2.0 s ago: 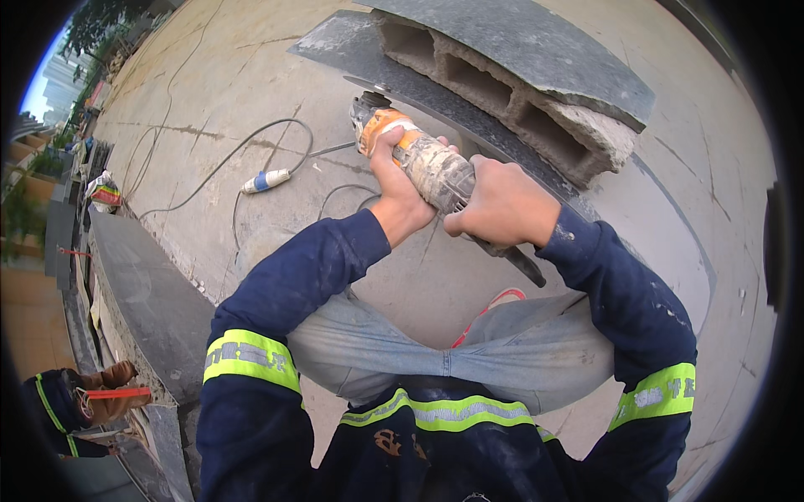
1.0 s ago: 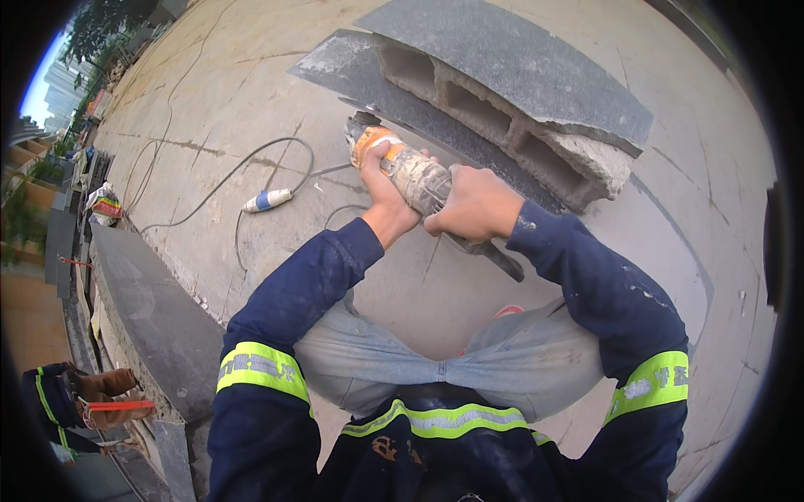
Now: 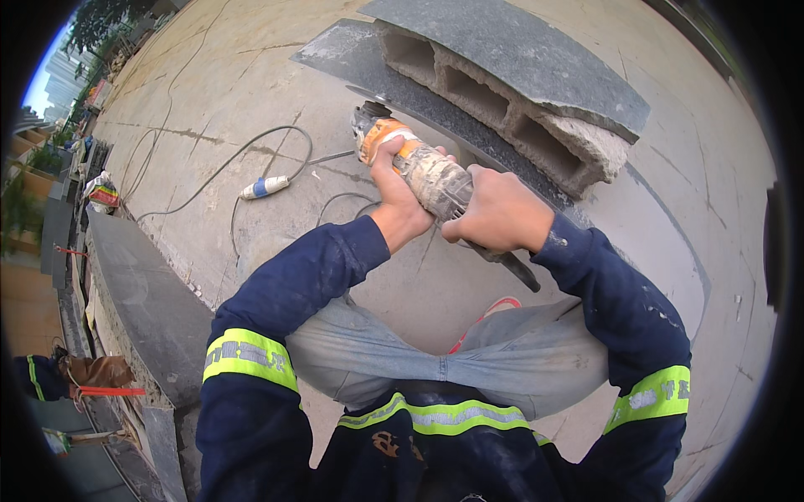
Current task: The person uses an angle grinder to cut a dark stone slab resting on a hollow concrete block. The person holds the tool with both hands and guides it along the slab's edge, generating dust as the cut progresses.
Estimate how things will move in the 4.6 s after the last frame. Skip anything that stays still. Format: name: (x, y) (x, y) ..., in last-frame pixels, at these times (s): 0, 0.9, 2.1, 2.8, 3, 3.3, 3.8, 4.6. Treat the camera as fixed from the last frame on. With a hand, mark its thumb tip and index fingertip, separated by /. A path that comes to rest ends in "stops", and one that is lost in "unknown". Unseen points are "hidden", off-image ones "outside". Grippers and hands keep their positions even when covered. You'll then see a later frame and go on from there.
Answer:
orange and grey angle grinder: (421, 166) (423, 167) (404, 154) (295, 113) (289, 110) (248, 122) (211, 143) (225, 129)
left hand: (394, 135)/(434, 147) (401, 137)/(433, 148) (380, 127)/(413, 135) (261, 80)/(279, 84) (255, 79)/(269, 82) (214, 100)/(235, 101) (182, 131)/(193, 129) (195, 112)/(214, 112)
right hand: (455, 231)/(480, 198) (456, 234)/(483, 203) (441, 210)/(458, 179) (385, 106)/(413, 96) (420, 103)/(425, 84) (390, 84)/(393, 66) (300, 47)/(317, 36) (341, 65)/(314, 57)

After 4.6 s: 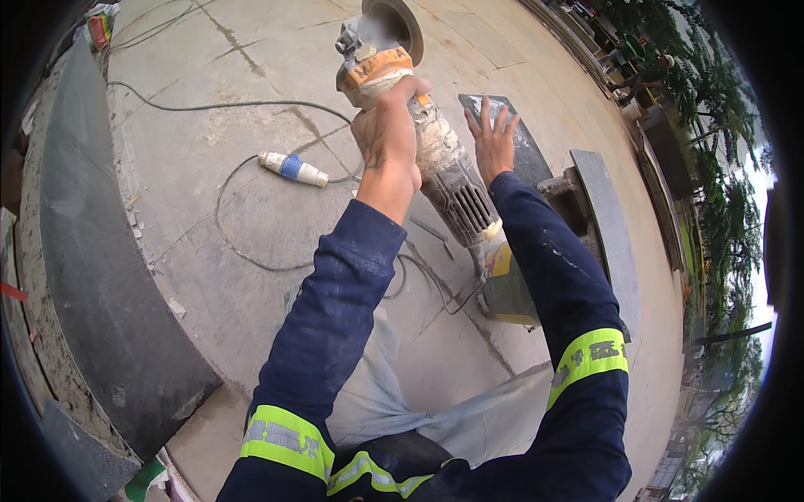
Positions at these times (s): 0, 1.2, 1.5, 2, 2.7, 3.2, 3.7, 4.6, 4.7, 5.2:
orange and grey angle grinder: (425, 136) (483, 156) (566, 235) (598, 275) (559, 309) (538, 311) (534, 305) (528, 302) stops
left hand: (424, 83)/(412, 93) (505, 97)/(471, 93) (604, 175)/(551, 139) (632, 234)/(596, 204) (582, 292)/(564, 275) (548, 288)/(539, 283) (540, 289)/(535, 290) (539, 284)/(529, 281) stops
right hand: (483, 137)/(469, 108) (528, 262)/(536, 242) (578, 303)/(537, 262) (562, 356)/(558, 315) (540, 367)/(553, 338) (523, 367)/(537, 341) (521, 361)/(536, 339) (521, 356)/(530, 332) stops

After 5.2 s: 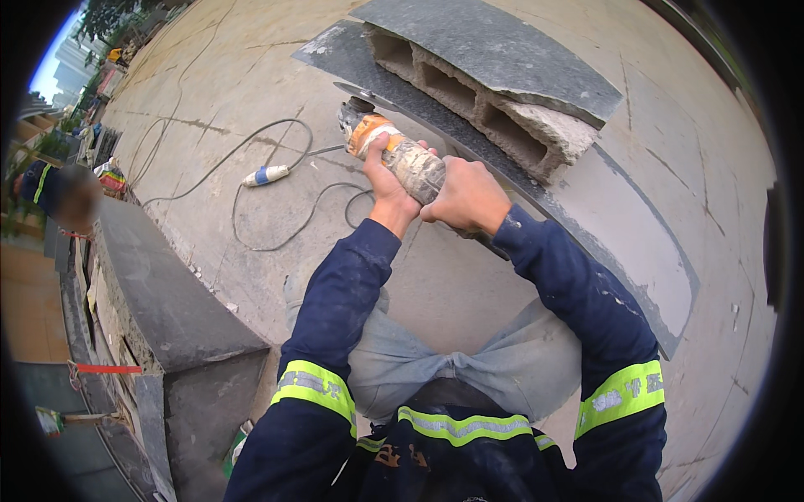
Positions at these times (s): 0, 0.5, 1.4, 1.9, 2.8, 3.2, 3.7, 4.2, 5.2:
left hand: (381, 134)/(414, 141) (381, 131)/(414, 139) (373, 121)/(401, 127) (378, 126)/(406, 132) (386, 135)/(420, 141) (384, 133)/(420, 140) (377, 127)/(406, 132) (375, 122)/(400, 127) (382, 131)/(412, 136)
right hand: (428, 213)/(452, 187) (435, 210)/(453, 183) (421, 196)/(438, 178) (426, 205)/(449, 183) (437, 220)/(462, 191) (433, 220)/(463, 191) (422, 208)/(451, 181) (419, 197)/(443, 176) (428, 216)/(457, 186)

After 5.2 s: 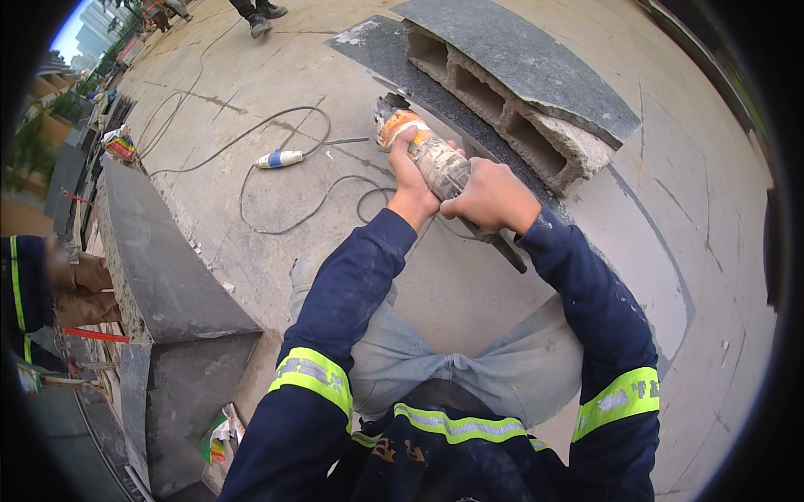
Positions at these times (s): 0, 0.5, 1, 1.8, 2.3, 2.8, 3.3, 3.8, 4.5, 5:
orange and grey angle grinder: (427, 152) (434, 159) (439, 165) (427, 152) (422, 143) (427, 148) (434, 157) (440, 163) (445, 167) (435, 158)
left hand: (410, 126)/(437, 136) (415, 131)/(446, 144) (421, 136)/(453, 151) (407, 126)/(438, 139) (404, 118)/(428, 128) (407, 122)/(436, 135) (415, 132)/(444, 144) (424, 139)/(455, 152) (427, 143)/(462, 157) (419, 134)/(448, 146)
right hand: (447, 213)/(476, 189) (454, 222)/(485, 198) (461, 230)/(491, 206) (445, 210)/(472, 188) (440, 196)/(464, 178) (446, 206)/(471, 189) (453, 222)/(482, 195) (463, 231)/(491, 203) (469, 233)/(499, 211) (456, 223)/(487, 199)

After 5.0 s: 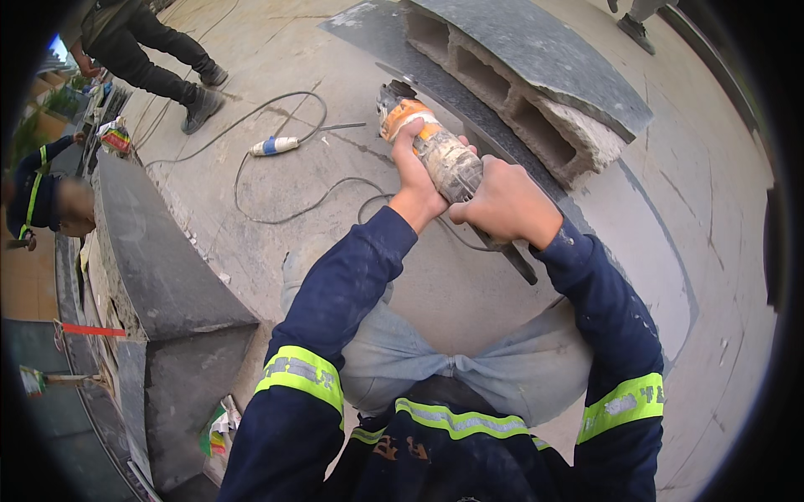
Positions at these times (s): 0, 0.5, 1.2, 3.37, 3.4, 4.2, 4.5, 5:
orange and grey angle grinder: (433, 144) (426, 135) (425, 132) (436, 152) (435, 152) (424, 131) (426, 134) (439, 149)
left hand: (417, 119)/(448, 132) (408, 108)/(437, 118) (408, 106)/(435, 117) (418, 124)/(450, 139) (417, 123)/(449, 138) (407, 106)/(433, 116) (408, 109)/(436, 120) (419, 119)/(450, 131)
right hand: (456, 215)/(489, 189) (448, 198)/(478, 175) (446, 195)/(475, 175) (460, 222)/(493, 198) (459, 221)/(492, 197) (446, 193)/(476, 173) (446, 200)/(478, 175) (460, 218)/(493, 193)

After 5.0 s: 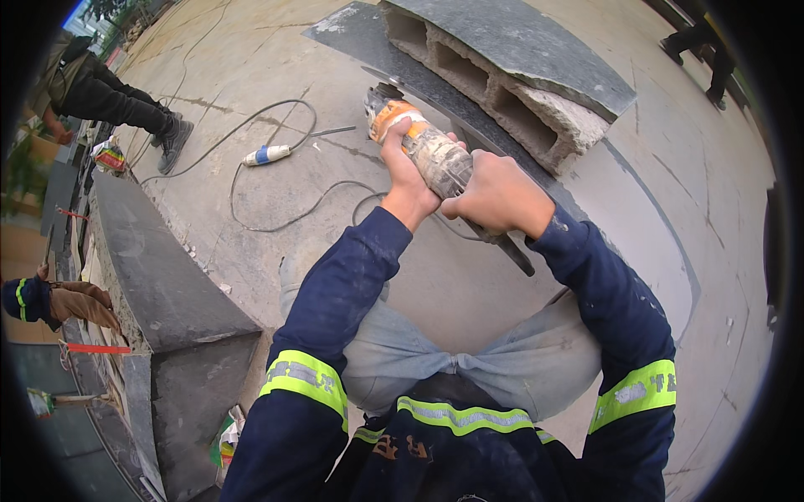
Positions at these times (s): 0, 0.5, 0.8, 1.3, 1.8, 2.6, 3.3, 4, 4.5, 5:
orange and grey angle grinder: (425, 144) (432, 153) (435, 155) (436, 155) (431, 149) (418, 136) (418, 134) (434, 150) (440, 157) (445, 162)
left hand: (403, 117)/(435, 127) (414, 124)/(448, 136) (415, 127)/(451, 140) (415, 127)/(451, 142) (409, 122)/(443, 134) (398, 111)/(430, 122) (397, 110)/(427, 119) (412, 121)/(448, 136) (419, 128)/(455, 142) (422, 134)/(462, 150)
right hand: (449, 210)/(481, 184) (462, 223)/(493, 196) (466, 226)/(497, 198) (467, 224)/(496, 200) (459, 216)/(491, 192) (444, 199)/(473, 179) (440, 194)/(467, 175) (461, 220)/(492, 192) (470, 228)/(499, 201) (477, 236)/(507, 208)

